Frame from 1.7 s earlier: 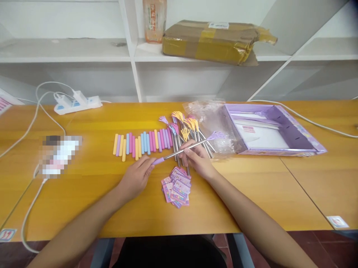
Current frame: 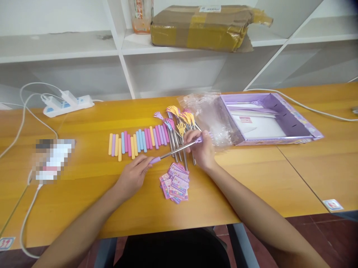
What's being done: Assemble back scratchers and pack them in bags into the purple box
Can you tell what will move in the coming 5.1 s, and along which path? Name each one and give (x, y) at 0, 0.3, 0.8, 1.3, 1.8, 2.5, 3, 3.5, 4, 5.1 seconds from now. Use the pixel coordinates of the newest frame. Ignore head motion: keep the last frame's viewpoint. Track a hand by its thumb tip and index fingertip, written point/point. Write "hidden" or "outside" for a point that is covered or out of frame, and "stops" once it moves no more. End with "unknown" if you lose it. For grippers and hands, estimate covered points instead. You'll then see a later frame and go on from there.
purple handle grip: (154, 161) (157, 164) (158, 167) (159, 168) (154, 158) (150, 176) (95, 172) (97, 174) (131, 176) (115, 167)
purple-claw telescopic scratcher rod: (183, 148) (180, 152) (179, 157) (179, 159) (175, 143) (179, 170) (187, 162) (193, 164) (190, 167) (182, 163)
left hand: (150, 165)/(157, 159) (152, 168)/(160, 163) (154, 170)/(160, 166) (155, 171)/(160, 167) (152, 161)/(157, 158) (149, 179)/(153, 173) (84, 175)/(89, 173) (90, 179)/(97, 173) (123, 183)/(134, 174) (114, 173)/(117, 168)
right hand: (206, 129)/(189, 143) (198, 136)/(180, 150) (192, 142)/(175, 158) (189, 146)/(172, 162) (197, 129)/(177, 130) (195, 169)/(186, 167) (268, 151)/(264, 152) (271, 156)/(271, 157) (236, 162)/(228, 160) (241, 161)/(235, 162)

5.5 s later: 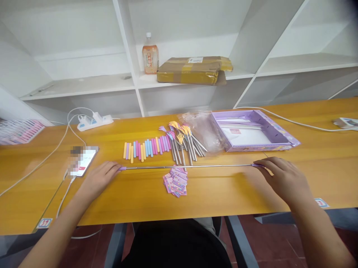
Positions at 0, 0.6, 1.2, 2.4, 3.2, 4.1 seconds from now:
purple handle grip: (121, 169) (164, 169) (163, 174) (121, 176) (155, 159) (152, 161)
purple-claw telescopic scratcher rod: (191, 167) (186, 163) (181, 173) (191, 170) (172, 150) (168, 149)
left hand: (120, 172)/(122, 168) (155, 173)/(159, 169) (158, 176)/(161, 173) (121, 177)/(124, 174) (156, 161)/(156, 160) (153, 162)/(155, 158)
right hand: (256, 164)/(255, 164) (207, 160)/(203, 161) (189, 171)/(190, 174) (246, 164)/(246, 163) (202, 134)/(201, 137) (191, 146)/(196, 148)

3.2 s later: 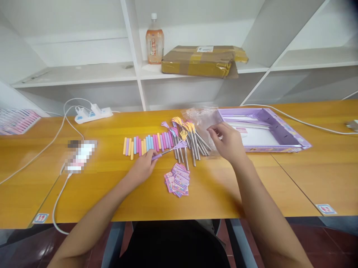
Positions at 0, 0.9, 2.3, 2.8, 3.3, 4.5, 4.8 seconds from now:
purple handle grip: (156, 157) (153, 159) (151, 154) (158, 170) hidden (175, 171) (174, 169)
purple-claw telescopic scratcher rod: (174, 148) (170, 147) (161, 140) (170, 145) (178, 149) (163, 164) (161, 162)
clear plastic sleeve bag: hidden (208, 136) (232, 110) (158, 143) (166, 162) (127, 144) (136, 145)
left hand: (156, 159)/(157, 158) (153, 160)/(156, 155) (149, 158)/(155, 156) (170, 175)/(170, 164) (171, 180)/(169, 182) (133, 144)/(136, 150) (149, 151)/(149, 154)
right hand: (208, 132)/(207, 135) (194, 145)/(199, 147) (217, 134)/(232, 124) (170, 170)/(168, 150) (166, 167)/(169, 166) (170, 168)/(169, 179) (169, 167)/(179, 177)

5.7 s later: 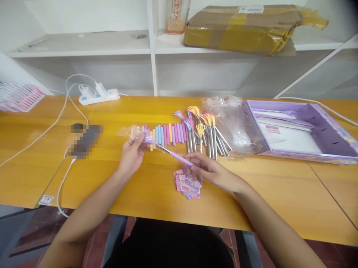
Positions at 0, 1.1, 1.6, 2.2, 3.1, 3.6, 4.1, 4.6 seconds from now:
purple handle grip: (182, 159) (169, 162) (174, 169) (171, 212) (167, 236) stops
purple-claw telescopic scratcher rod: (157, 144) (155, 142) (163, 141) (168, 174) (170, 198) (174, 199) stops
clear plastic sleeve bag: (143, 138) (159, 147) (166, 147) (171, 198) (169, 212) (173, 213) stops
pink and purple label card: hidden hidden hidden (190, 168) (190, 168) (182, 160) (183, 163) (182, 166)
left hand: (146, 135)/(147, 136) (174, 163)/(174, 161) (179, 180)/(178, 167) (167, 152)/(166, 156) (169, 156)/(168, 166) (174, 162)/(178, 164) (181, 171)/(182, 169) (179, 172)/(180, 160)
right hand: (189, 168)/(182, 160) (184, 171)/(184, 171) (178, 172)/(180, 170) (185, 186)/(190, 182) (193, 173)/(200, 174) (188, 160)/(189, 159) (188, 162)/(187, 160) (191, 160)/(185, 161)

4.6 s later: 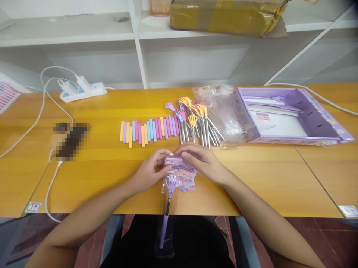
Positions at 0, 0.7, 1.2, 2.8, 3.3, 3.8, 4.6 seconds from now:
clear plastic sleeve bag: (167, 209) (168, 208) (167, 208) (274, 113) (272, 107) stops
left hand: (172, 167)/(172, 154) (173, 170)/(178, 156) (169, 162)/(169, 159) (150, 141)/(153, 140) (83, 142)/(68, 137) (86, 139)/(72, 136) (122, 135)/(121, 134)
right hand: (182, 154)/(176, 155) (185, 153)/(174, 150) (173, 164)/(173, 159) (247, 106)/(251, 110) (283, 104)/(271, 103) (225, 135)/(220, 137) (207, 132)/(211, 134)

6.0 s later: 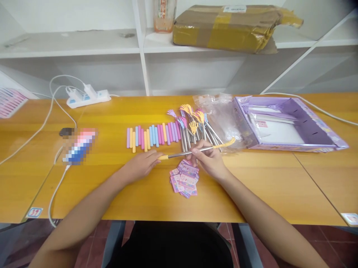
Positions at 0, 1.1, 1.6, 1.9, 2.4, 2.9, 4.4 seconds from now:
yellow handle grip: (162, 158) (170, 168) (171, 169) (167, 166) (132, 169) (96, 172) (168, 183)
yellow-claw telescopic scratcher rod: (202, 150) (195, 158) (193, 161) (189, 158) (178, 177) (196, 168) (191, 185)
left hand: (159, 161)/(164, 157) (170, 169)/(163, 177) (170, 171)/(164, 178) (166, 165)/(166, 171) (165, 182)/(165, 179) (111, 174)/(115, 178) (165, 187)/(168, 183)
right hand: (193, 150)/(196, 153) (207, 144)/(181, 147) (199, 150)/(174, 150) (189, 164)/(186, 131) (196, 181)/(182, 180) (269, 168)/(263, 167) (202, 184)/(199, 185)

